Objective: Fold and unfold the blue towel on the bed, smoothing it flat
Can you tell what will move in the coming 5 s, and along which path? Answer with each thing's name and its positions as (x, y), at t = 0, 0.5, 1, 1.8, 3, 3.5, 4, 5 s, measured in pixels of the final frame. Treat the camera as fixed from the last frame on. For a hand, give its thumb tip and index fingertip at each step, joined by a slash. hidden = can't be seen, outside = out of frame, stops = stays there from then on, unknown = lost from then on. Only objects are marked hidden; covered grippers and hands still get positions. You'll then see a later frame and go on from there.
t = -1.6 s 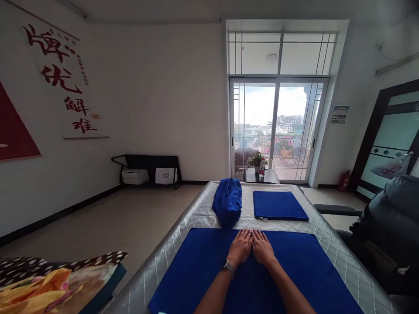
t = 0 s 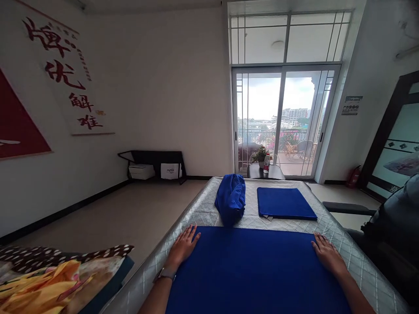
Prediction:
left hand: (199, 235)/(197, 226) (205, 233)/(204, 224) (256, 242)/(257, 232) (211, 241)/(210, 231) (250, 257)/(249, 244) (244, 262)/(242, 246) (171, 282)/(179, 265) (182, 302)/(190, 280)

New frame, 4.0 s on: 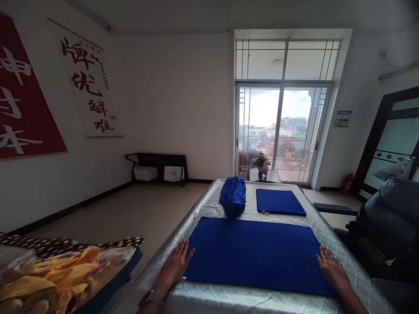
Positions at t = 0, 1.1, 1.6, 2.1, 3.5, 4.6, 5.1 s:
left hand: (188, 257)/(192, 246) (198, 270)/(202, 256) (182, 273)/(190, 259) (232, 250)/(231, 236) (226, 234)/(224, 225) (251, 231)/(252, 223) (207, 226)/(207, 220)
right hand: (311, 257)/(314, 247) (313, 279)/(309, 267) (336, 290)/(328, 276) (286, 253)/(286, 241) (287, 236)/(287, 228) (257, 231)/(258, 223) (306, 238)/(305, 230)

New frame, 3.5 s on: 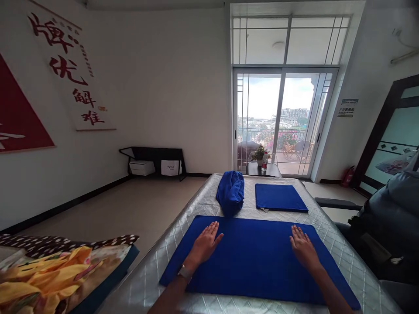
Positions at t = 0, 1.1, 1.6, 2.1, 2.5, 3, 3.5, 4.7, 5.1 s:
large blue towel: (257, 255) (254, 255) (254, 249) (252, 247) (253, 251) (254, 247) (254, 249) (254, 242) (253, 258)
left hand: (221, 235)/(220, 224) (248, 230)/(250, 221) (201, 225)/(202, 218) (200, 225)/(198, 218) (198, 224)/(199, 216) (238, 223)/(240, 217) (252, 231)/(254, 223) (200, 223)/(200, 216) (199, 224)/(200, 215)
right hand: (288, 236)/(288, 227) (255, 230)/(257, 222) (308, 237)/(307, 228) (307, 237)/(306, 230) (308, 237)/(308, 229) (266, 228)/(266, 220) (254, 230)/(254, 221) (303, 229)/(304, 223) (309, 234)/(309, 227)

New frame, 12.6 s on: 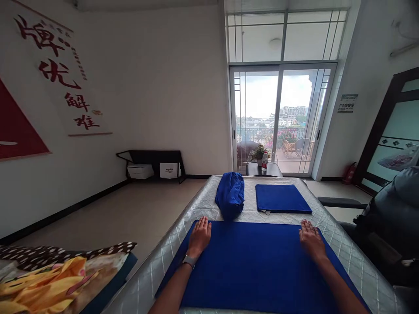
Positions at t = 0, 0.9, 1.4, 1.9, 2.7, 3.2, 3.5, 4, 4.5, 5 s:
left hand: (212, 224)/(211, 219) (214, 245)/(220, 236) (202, 255)/(206, 242) (251, 273)/(253, 256) (172, 284)/(185, 270) (176, 279)/(186, 266) (239, 248)/(240, 236) (254, 237)/(255, 227) (216, 234)/(219, 225) (194, 231)/(197, 221)

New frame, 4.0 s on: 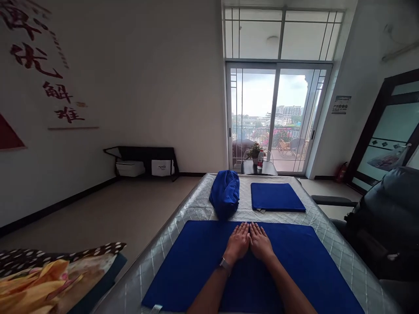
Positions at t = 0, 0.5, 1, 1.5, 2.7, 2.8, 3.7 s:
left hand: (248, 237)/(250, 227) (209, 235)/(213, 225) (187, 232)/(190, 222) (188, 230)/(189, 222) (223, 235)/(226, 226) (198, 235)/(201, 226) (202, 227)/(203, 222)
right hand: (249, 236)/(249, 226) (285, 236)/(285, 227) (310, 240)/(310, 230) (310, 239)/(311, 230) (272, 237)/(272, 227) (300, 239)/(300, 229) (293, 234)/(293, 225)

